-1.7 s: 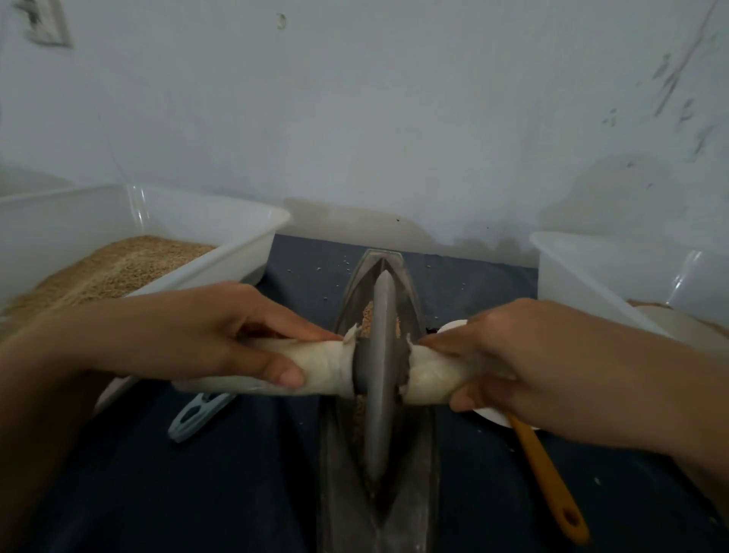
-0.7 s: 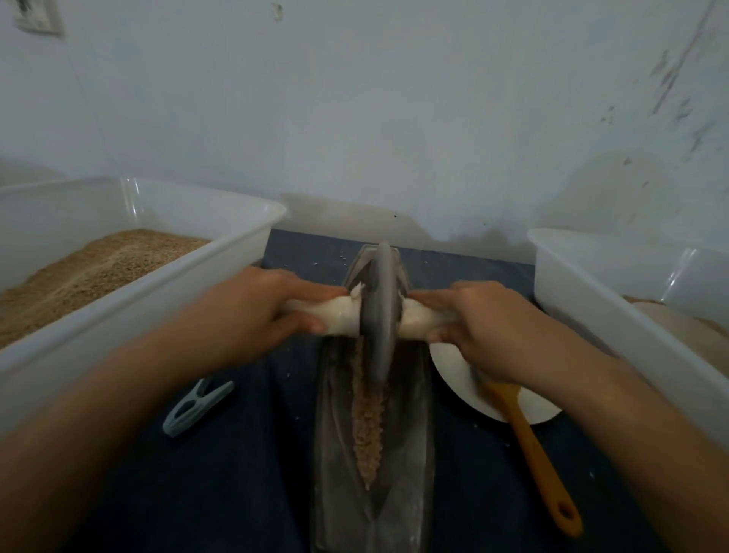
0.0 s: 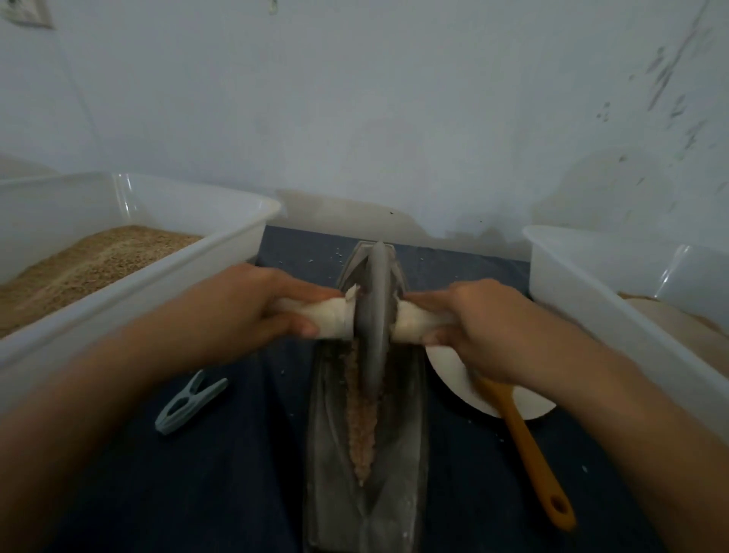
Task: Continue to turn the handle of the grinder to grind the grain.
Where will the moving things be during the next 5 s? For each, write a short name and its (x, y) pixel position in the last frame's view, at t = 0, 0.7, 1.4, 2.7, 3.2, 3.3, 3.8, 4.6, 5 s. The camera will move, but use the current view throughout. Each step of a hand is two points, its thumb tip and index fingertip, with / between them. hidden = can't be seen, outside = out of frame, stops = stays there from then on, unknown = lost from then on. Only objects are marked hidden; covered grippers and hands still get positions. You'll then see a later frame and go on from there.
metal grinding wheel with white handles: (376, 319) (377, 329) (377, 339) (372, 365) (378, 307) (377, 332) (379, 294) (378, 298) (381, 352)
left hand: (327, 324)/(368, 283) (324, 337)/(368, 297) (320, 355)/(365, 312) (289, 380)/(346, 339) (325, 318)/(350, 277) (315, 346)/(350, 309) (326, 301)/(348, 259) (325, 308)/(351, 264) (320, 369)/(360, 327)
right hand: (412, 321)/(382, 274) (414, 336)/(383, 292) (415, 343)/(380, 304) (436, 398)/(376, 354) (416, 323)/(393, 272) (418, 347)/(383, 301) (417, 308)/(400, 260) (415, 313)/(395, 261) (423, 381)/(378, 338)

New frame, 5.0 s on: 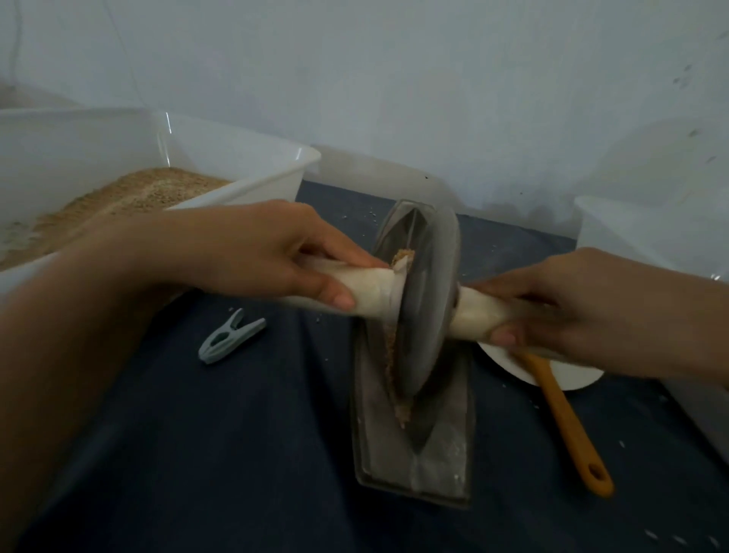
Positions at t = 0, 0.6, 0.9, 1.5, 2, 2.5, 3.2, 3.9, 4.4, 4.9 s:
metal grinding wheel with white handles: (428, 301) (429, 313) (418, 265) (423, 299) (421, 290) (422, 257) (421, 261) (420, 259) (428, 309) (419, 288)
left hand: (366, 311)/(408, 274) (357, 327)/(413, 283) (364, 267)/(396, 226) (356, 308)/(405, 278) (360, 297)/(401, 261) (368, 257)/(393, 214) (367, 260)/(396, 224) (369, 257)/(407, 209) (351, 313)/(419, 269) (365, 297)/(416, 248)
right hand: (469, 335)/(425, 288) (487, 349)/(434, 299) (462, 278)/(439, 228) (466, 321)/(424, 268) (461, 307)/(425, 252) (458, 271)/(439, 220) (459, 274)/(436, 226) (460, 269)/(438, 218) (472, 332)/(429, 281) (459, 308)/(425, 255)

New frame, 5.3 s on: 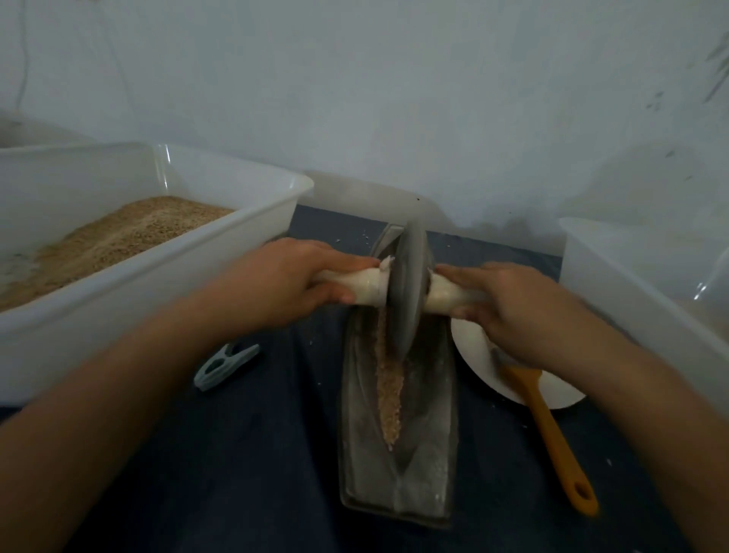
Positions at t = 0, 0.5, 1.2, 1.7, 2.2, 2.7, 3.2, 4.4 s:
metal grinding wheel with white handles: (408, 291) (416, 337) (411, 336) (407, 293) (408, 288) (412, 337) (408, 307) (404, 286)
left hand: (358, 292)/(395, 251) (344, 345)/(393, 309) (335, 337)/(385, 310) (357, 297)/(386, 259) (353, 289)/(381, 253) (340, 347)/(392, 315) (353, 318)/(385, 278) (351, 289)/(376, 261)
right hand: (446, 299)/(423, 249) (459, 366)/(415, 311) (452, 363)/(409, 298) (442, 308)/(420, 252) (443, 299)/(420, 251) (455, 362)/(411, 307) (447, 328)/(416, 275) (442, 295)/(418, 247)

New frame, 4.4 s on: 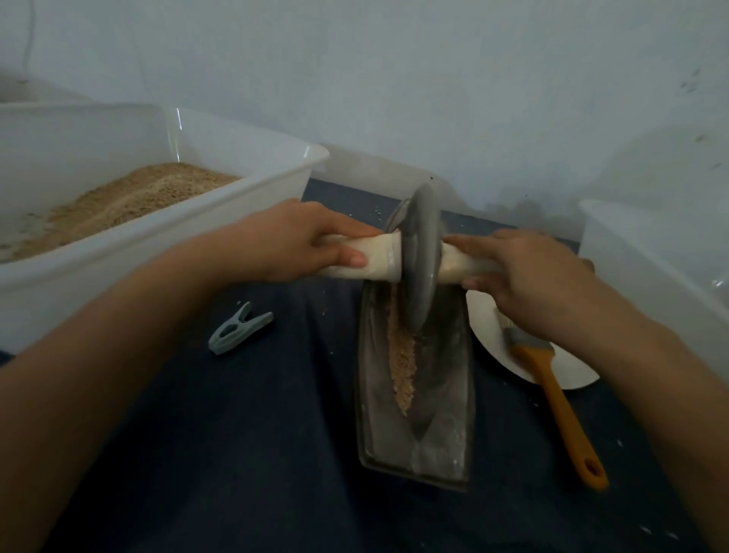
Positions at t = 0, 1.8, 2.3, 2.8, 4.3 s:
metal grinding wheel with white handles: (420, 260) (425, 272) (425, 269) (444, 311) (433, 306)
left hand: (366, 260)/(393, 233) (363, 276)/(397, 243) (363, 266)/(393, 238) (367, 293)/(425, 260) (373, 296)/(421, 263)

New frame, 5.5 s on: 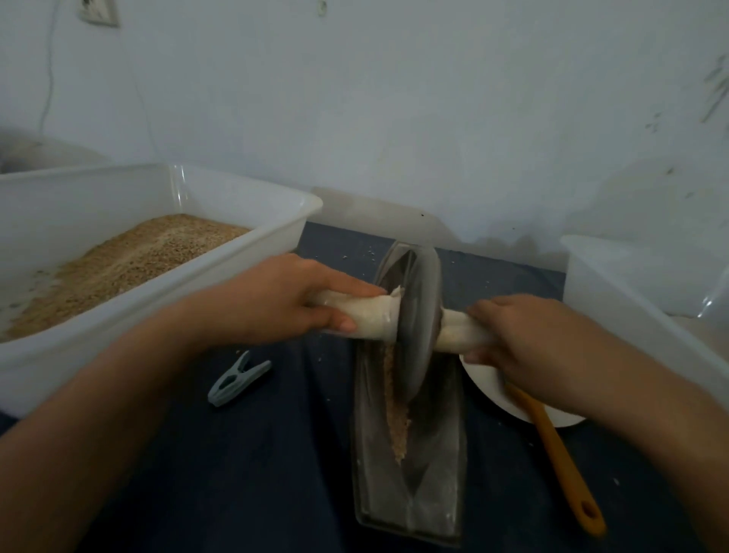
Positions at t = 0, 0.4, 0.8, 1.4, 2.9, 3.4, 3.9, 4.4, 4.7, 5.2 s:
metal grinding wheel with white handles: (418, 323) (411, 319) (418, 336) (416, 309) (414, 304) (412, 323) (422, 352) (412, 303) (422, 357) (413, 309)
left hand: (361, 323)/(398, 285) (357, 315)/(391, 283) (357, 340)/(399, 296) (362, 304)/(383, 274) (363, 296)/(391, 257) (360, 317)/(392, 286) (355, 345)/(404, 310) (362, 302)/(389, 257) (353, 342)/(405, 303) (363, 310)/(392, 267)
right hand: (446, 342)/(448, 319) (445, 324)/(440, 297) (447, 354)/(447, 331) (446, 321)/(443, 296) (440, 311)/(435, 279) (446, 330)/(435, 299) (449, 372)/(455, 347) (444, 308)/(435, 270) (455, 369)/(444, 332) (441, 319)/(432, 285)

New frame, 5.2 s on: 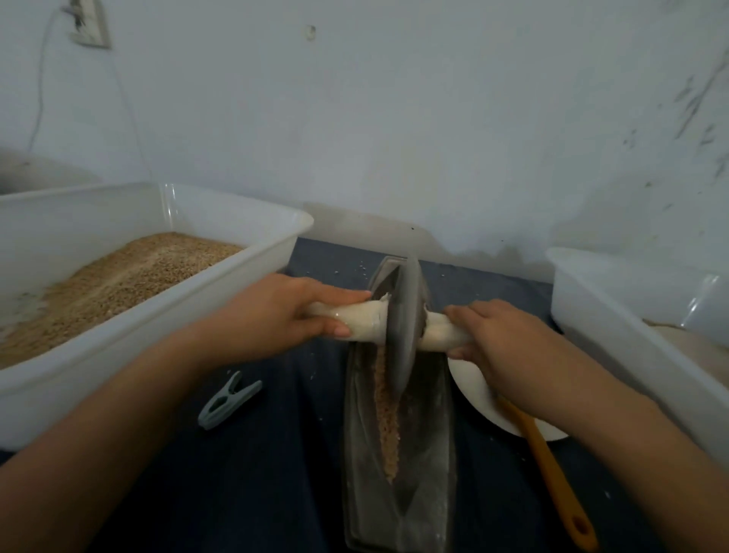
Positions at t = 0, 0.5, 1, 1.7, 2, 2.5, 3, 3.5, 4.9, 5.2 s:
metal grinding wheel with white handles: (403, 326) (403, 330) (413, 379) (408, 371) (404, 335) (409, 377) (408, 330) (402, 320) (416, 343) (406, 329)
left hand: (354, 328)/(382, 285) (355, 327)/(384, 294) (349, 373)/(396, 328) (339, 367)/(391, 332) (358, 334)/(385, 304) (339, 370)/(389, 335) (361, 332)/(386, 288) (351, 314)/(374, 282) (367, 339)/(396, 295) (354, 327)/(383, 285)
right hand: (432, 335)/(422, 302) (435, 332)/(421, 294) (446, 396)/(437, 366) (442, 381)/(423, 340) (436, 339)/(418, 298) (443, 390)/(424, 351) (435, 338)/(421, 299) (432, 323)/(420, 282) (457, 351)/(429, 327) (441, 339)/(427, 306)

